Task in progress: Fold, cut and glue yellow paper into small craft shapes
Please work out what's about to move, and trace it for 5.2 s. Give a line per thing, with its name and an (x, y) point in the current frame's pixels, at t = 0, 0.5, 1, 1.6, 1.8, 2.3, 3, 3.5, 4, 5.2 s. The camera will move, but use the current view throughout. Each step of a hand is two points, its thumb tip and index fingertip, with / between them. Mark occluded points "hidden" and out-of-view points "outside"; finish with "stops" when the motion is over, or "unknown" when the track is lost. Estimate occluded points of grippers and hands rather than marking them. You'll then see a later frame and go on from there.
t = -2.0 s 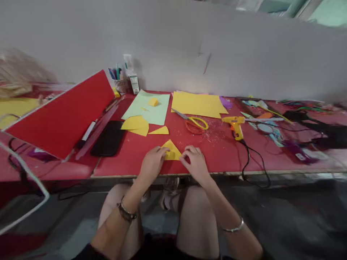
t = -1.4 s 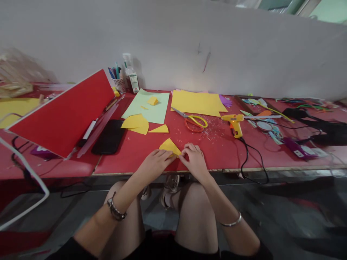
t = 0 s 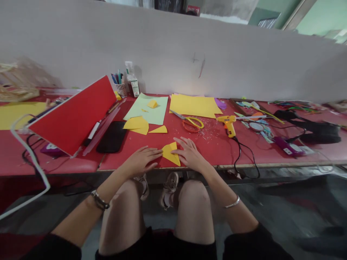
left hand: (156, 164)/(163, 156) (168, 160)/(168, 159) (165, 158)/(160, 161) (162, 157)/(160, 159) (159, 158)/(160, 155) (164, 162)/(165, 156) (165, 159)/(161, 162) (165, 158)/(161, 160) (163, 157)/(160, 159) (164, 170)/(169, 159)
right hand: (179, 155)/(171, 154) (175, 157)/(172, 157) (172, 155)/(174, 156) stops

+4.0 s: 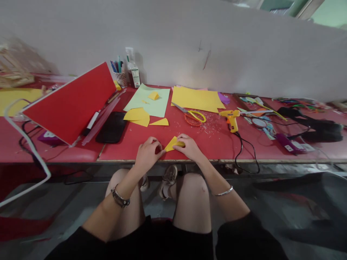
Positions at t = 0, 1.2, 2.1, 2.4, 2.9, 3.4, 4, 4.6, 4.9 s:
left hand: (165, 149)/(161, 151) (165, 162)/(171, 152) (159, 162)/(169, 151) (158, 161)/(169, 151) (159, 161)/(169, 151) (157, 162)/(168, 151) (152, 162)/(163, 153) stops
right hand: (173, 146)/(175, 146) (172, 146)/(175, 147) (169, 150)/(173, 144) (172, 149)/(174, 142) (184, 145)/(181, 143) (186, 145)/(178, 142) (186, 145)/(178, 142) (168, 163)/(165, 152) (166, 167)/(164, 153)

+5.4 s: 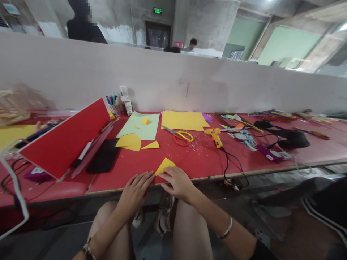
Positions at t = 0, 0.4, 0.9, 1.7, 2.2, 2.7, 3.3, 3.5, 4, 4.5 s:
folded yellow paper wedge: (165, 165) (165, 166) (165, 166) (164, 167) (164, 168) (167, 165) (166, 164) (167, 166) (167, 163) (166, 155)
left hand: (142, 189)/(155, 177) (143, 188)/(155, 176) (142, 188)/(155, 176) (141, 188)/(153, 177) (141, 188)/(153, 179) (155, 186)/(156, 177) (155, 179)/(155, 176) (156, 174)/(155, 173) (159, 169)/(163, 160) (161, 155)/(166, 146)
right hand: (160, 185)/(157, 175) (174, 175)/(170, 170) (176, 174)/(171, 170) (177, 179)/(172, 170) (177, 177)/(173, 171) (178, 172)/(174, 167) (178, 171)/(173, 166) (175, 172)/(168, 161) (171, 167)/(165, 159) (169, 147)/(166, 149)

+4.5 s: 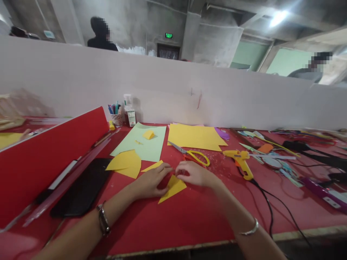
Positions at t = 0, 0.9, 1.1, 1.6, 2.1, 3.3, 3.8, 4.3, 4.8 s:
yellow hot glue gun: (240, 160) (240, 160) (240, 160) (240, 160) (240, 160) (239, 155) (211, 180) (206, 181) (206, 181)
left hand: (165, 187)/(173, 173) (160, 191)/(170, 181) (160, 190)/(170, 181) (166, 193)/(174, 191) (172, 205)/(183, 190) (168, 211)/(180, 196) stops
right hand: (177, 176)/(174, 177) (177, 192)/(170, 181) (178, 186)/(174, 185) (180, 173)/(176, 180) (252, 179)/(258, 188) (239, 163)/(244, 170) (207, 195)/(217, 193) (207, 194)/(215, 196) (210, 193)/(215, 195)

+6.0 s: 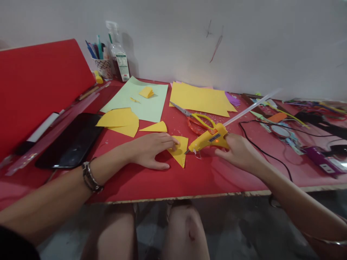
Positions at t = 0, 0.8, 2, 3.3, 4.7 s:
folded yellow paper wedge: (180, 149) (180, 150) (181, 145) (176, 143) (169, 124)
yellow hot glue gun: (211, 137) (212, 128) (261, 129) (267, 130) (267, 130)
left hand: (169, 167)/(176, 151) (170, 166)/(173, 155) (165, 157)/(176, 148) (163, 146)/(167, 142) (165, 124)/(160, 132)
right hand: (216, 147)/(217, 147) (215, 138)/(219, 138) (255, 140)/(262, 139) (178, 140)/(182, 139) (171, 129)/(175, 138)

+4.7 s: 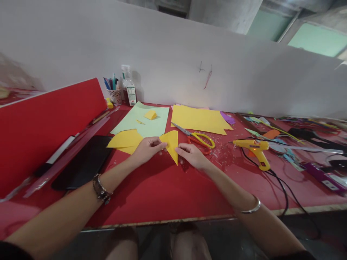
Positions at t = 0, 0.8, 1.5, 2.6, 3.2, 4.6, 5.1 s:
folded yellow paper wedge: (171, 144) (169, 141) (167, 138) (166, 137) (166, 137) (162, 139) (168, 148)
left hand: (168, 144)/(164, 151) (166, 141)/(162, 149) (163, 138)/(160, 146) (163, 139)/(158, 147) (163, 139)/(157, 147) (167, 146)/(159, 150) (173, 151)/(164, 159)
right hand: (174, 149)/(178, 157) (173, 152)/(179, 159) (174, 153)/(177, 159) (175, 154)/(178, 158) (176, 154)/(178, 157) (174, 157)/(176, 160) (171, 159)/(178, 163)

